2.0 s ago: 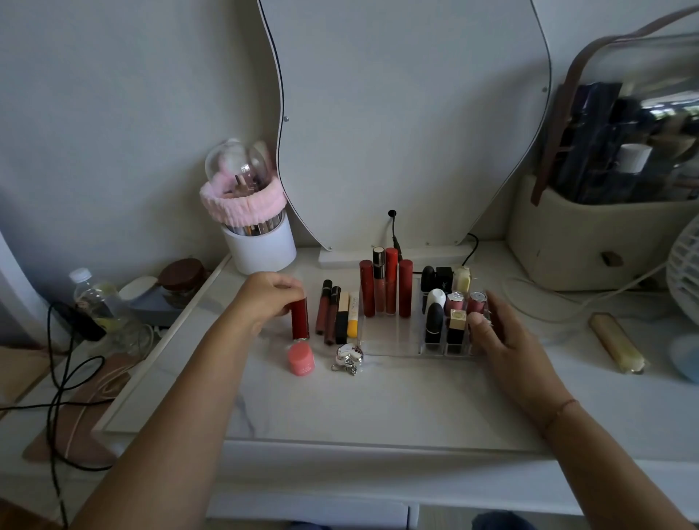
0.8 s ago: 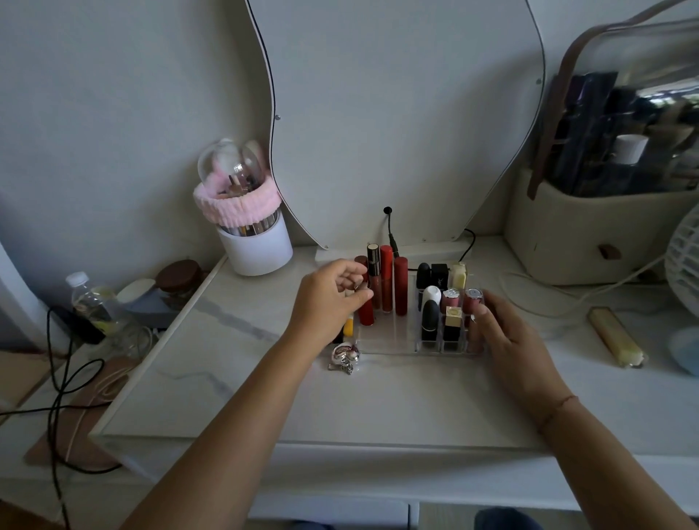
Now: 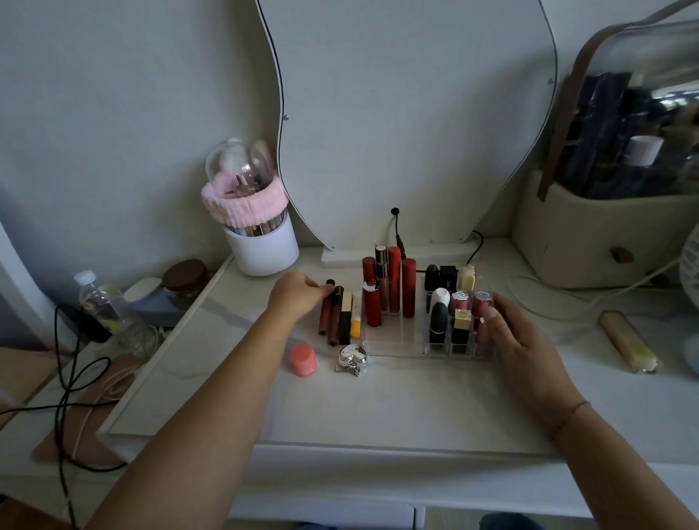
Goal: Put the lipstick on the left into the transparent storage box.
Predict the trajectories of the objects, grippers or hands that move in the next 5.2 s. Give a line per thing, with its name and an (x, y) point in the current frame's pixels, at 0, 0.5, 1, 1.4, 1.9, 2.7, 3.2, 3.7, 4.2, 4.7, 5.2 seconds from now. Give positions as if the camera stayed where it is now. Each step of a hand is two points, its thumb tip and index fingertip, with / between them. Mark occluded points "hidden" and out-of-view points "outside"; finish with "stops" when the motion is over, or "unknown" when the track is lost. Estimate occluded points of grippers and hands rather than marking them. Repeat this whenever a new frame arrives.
reddish lip gloss with black cap: (325, 308) (315, 310) (405, 248) (419, 280) (418, 284) stops
brownish lip gloss with black cap: (334, 316) (334, 316) (334, 316) (334, 316) (334, 316) (334, 316) (333, 316) (328, 322) (324, 274) (396, 268) (402, 287)
left hand: (334, 284)/(320, 294) (332, 284)/(316, 291) (406, 220)/(403, 205) (433, 257)/(424, 246) (428, 267)/(421, 251) (358, 231)/(355, 229) (349, 284)/(332, 294) (339, 299)/(330, 297) (316, 244)/(314, 229) (404, 248)/(401, 235) (410, 263)/(405, 254)

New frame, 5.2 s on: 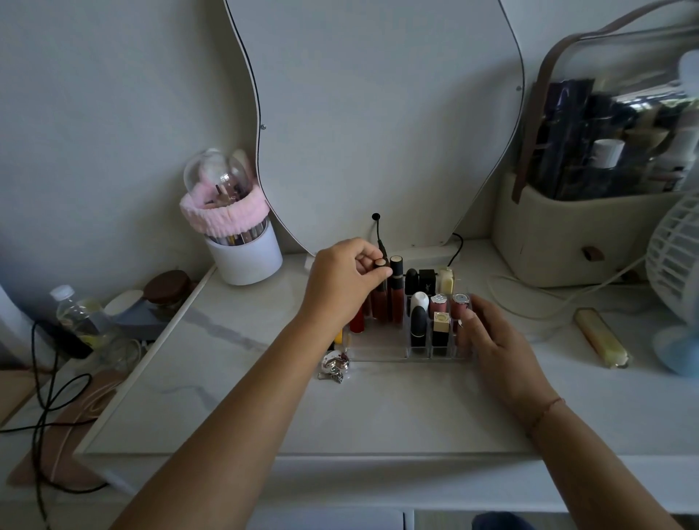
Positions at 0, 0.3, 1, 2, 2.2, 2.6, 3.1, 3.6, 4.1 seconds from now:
slim black and gold lipstick: (325, 327) (325, 327) (325, 327) (351, 267) (364, 280) (368, 293) stops
white tube with yellow cap: (339, 338) (339, 338) (339, 338) (339, 338) (339, 338) (339, 338) (339, 338) (338, 323) (307, 275)
left hand: (389, 268)/(383, 259) (385, 265)/(380, 253) (330, 288)/(324, 290) (342, 249)/(341, 236) (359, 261)/(357, 245) (365, 282)/(366, 265) (362, 277)/(359, 266) (343, 301)/(333, 307) (311, 258)/(309, 250)

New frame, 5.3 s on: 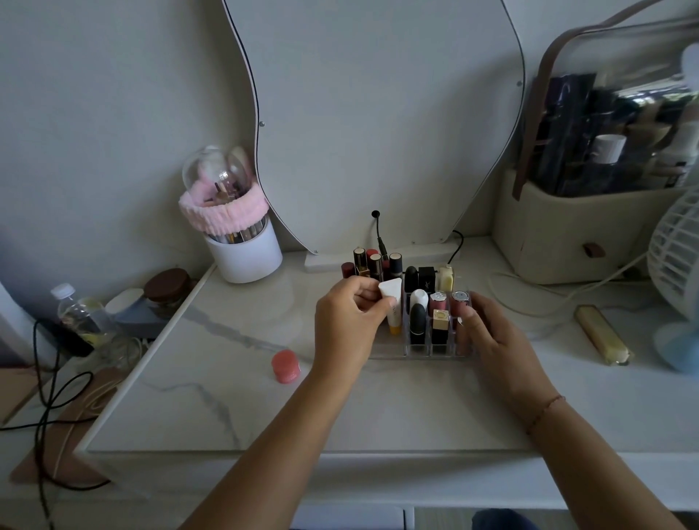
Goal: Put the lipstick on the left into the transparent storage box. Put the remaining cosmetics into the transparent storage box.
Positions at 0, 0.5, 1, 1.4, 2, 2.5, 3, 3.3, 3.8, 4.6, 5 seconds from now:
white tube with yellow cap: (392, 305) (394, 306) (394, 303) (387, 309) (367, 307) stops
gold and peach rectangular cosmetic tube: (602, 334) (602, 334) (602, 334) (602, 334) (602, 334) (602, 334) (602, 334) (602, 334) (602, 334) (573, 322) (411, 287)
left hand: (392, 298)/(383, 287) (392, 292)/(384, 281) (394, 276)/(393, 279) (391, 280)/(381, 275) (372, 277)/(368, 272) (373, 280)/(363, 269) (364, 280)/(366, 275) (368, 277)/(359, 265) (355, 276)/(350, 273) (341, 335)/(341, 326) (344, 341)/(343, 334)
right hand: (463, 307)/(454, 292) (464, 306)/(453, 292) (464, 307)/(455, 292) (464, 307)/(454, 292) (463, 306)/(452, 294) (462, 306)/(454, 291) (463, 306)/(451, 293) (463, 307)/(452, 291) (479, 303)/(467, 291) (568, 317)/(575, 314) (423, 275)/(416, 245)

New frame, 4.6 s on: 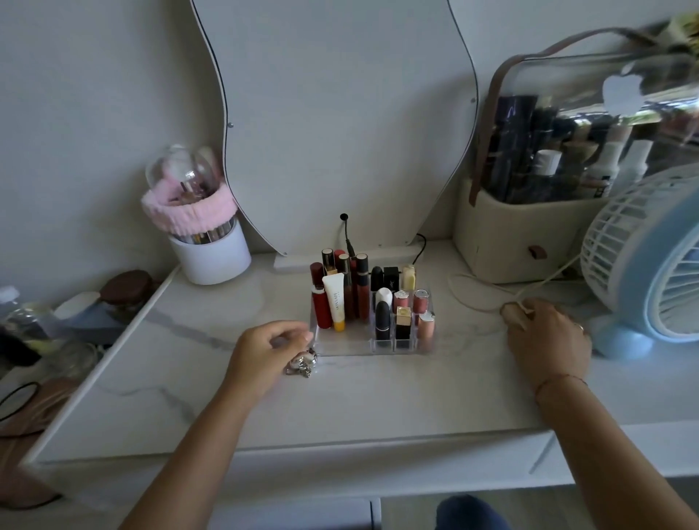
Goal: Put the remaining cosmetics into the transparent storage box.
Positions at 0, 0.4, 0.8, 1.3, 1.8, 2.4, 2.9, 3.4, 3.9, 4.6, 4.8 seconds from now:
gold and peach rectangular cosmetic tube: (521, 316) (376, 284) (354, 305) stops
small pink jar: hidden hidden hidden hidden hidden (263, 343) (327, 318) (324, 334) stops
small ornate silver cosmetic jar: (301, 363) (301, 363) (301, 363) (301, 363) (301, 363) (301, 363) (302, 362) (303, 360) (304, 359) (329, 293) (343, 287)
left hand: (310, 333)/(310, 324) (313, 338)/(312, 332) (314, 338)/(312, 329) (313, 338)/(311, 330) (302, 330)/(304, 326) (276, 356)/(268, 324) (338, 331)/(326, 304) (333, 331)/(333, 323) (313, 377)/(305, 343) (338, 301)/(325, 275) (353, 296)/(337, 271)
right hand: (517, 312)/(522, 309) (386, 273)/(380, 245) (344, 296)/(345, 281) (357, 292)/(356, 287) (371, 291)/(368, 278) (434, 308)/(420, 301) (434, 310)/(424, 302) stops

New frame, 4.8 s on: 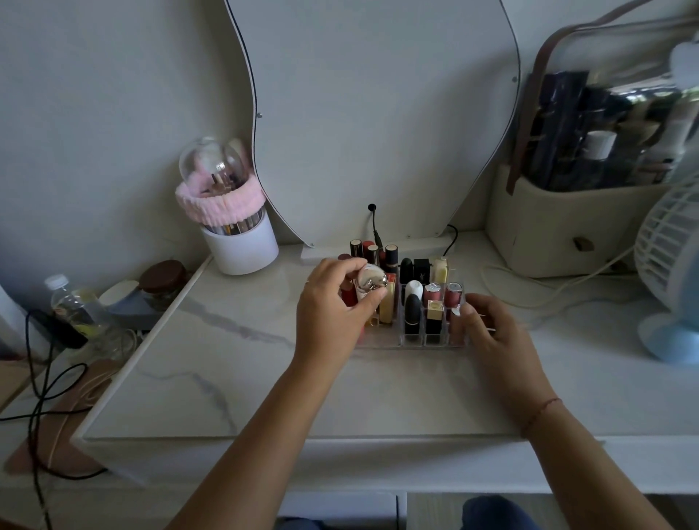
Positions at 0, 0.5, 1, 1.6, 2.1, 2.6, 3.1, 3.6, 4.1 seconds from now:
small ornate silver cosmetic jar: (371, 279) (374, 303) (383, 324) (381, 331) stops
left hand: (382, 289)/(366, 263) (384, 313)/(368, 292) (393, 333)/(381, 308) (388, 331)/(383, 320) (374, 325)/(339, 286) unknown

